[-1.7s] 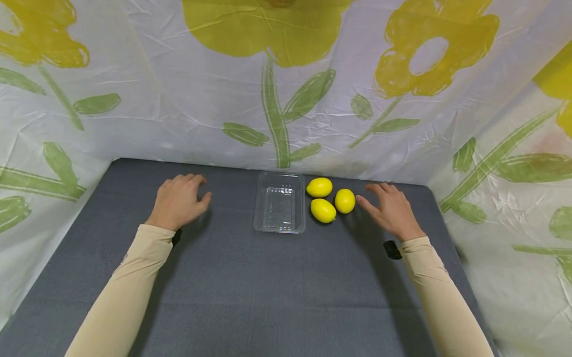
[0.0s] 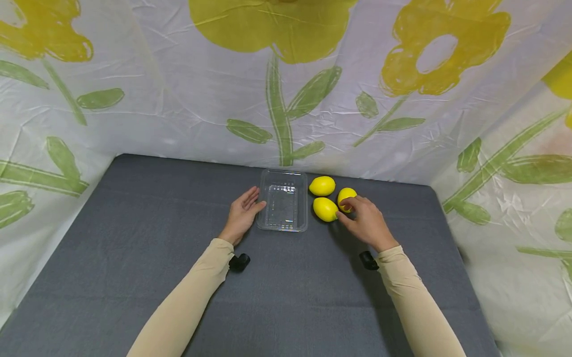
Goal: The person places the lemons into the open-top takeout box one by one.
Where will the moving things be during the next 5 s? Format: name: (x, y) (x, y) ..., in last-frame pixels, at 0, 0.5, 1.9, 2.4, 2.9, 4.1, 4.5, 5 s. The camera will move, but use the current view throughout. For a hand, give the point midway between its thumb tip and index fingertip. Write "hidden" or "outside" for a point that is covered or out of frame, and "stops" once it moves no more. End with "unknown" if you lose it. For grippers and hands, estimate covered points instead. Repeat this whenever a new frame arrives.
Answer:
yellow lemon: (325, 209) (325, 209) (326, 209) (323, 208) (321, 197) (283, 210) (282, 215) (282, 215)
right hand: (333, 210) (329, 210) (320, 209) (319, 210) (316, 200) (279, 211) (283, 205) (325, 187)

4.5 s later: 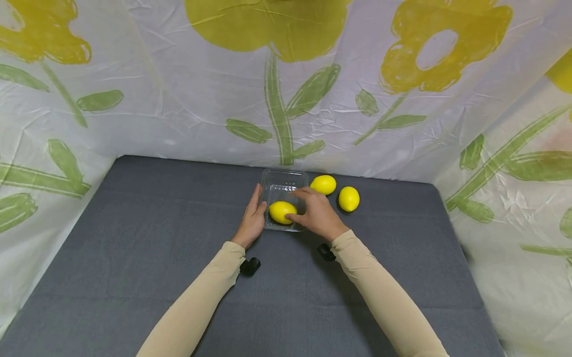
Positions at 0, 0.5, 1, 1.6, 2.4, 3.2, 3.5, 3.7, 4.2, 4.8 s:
yellow lemon: (349, 199) (349, 199) (349, 197) (345, 187) (288, 187) (281, 190) stops
right hand: (283, 204) (326, 186) (341, 192) (337, 185) (282, 185) (274, 189) (274, 187) (275, 186) (298, 176) (319, 181)

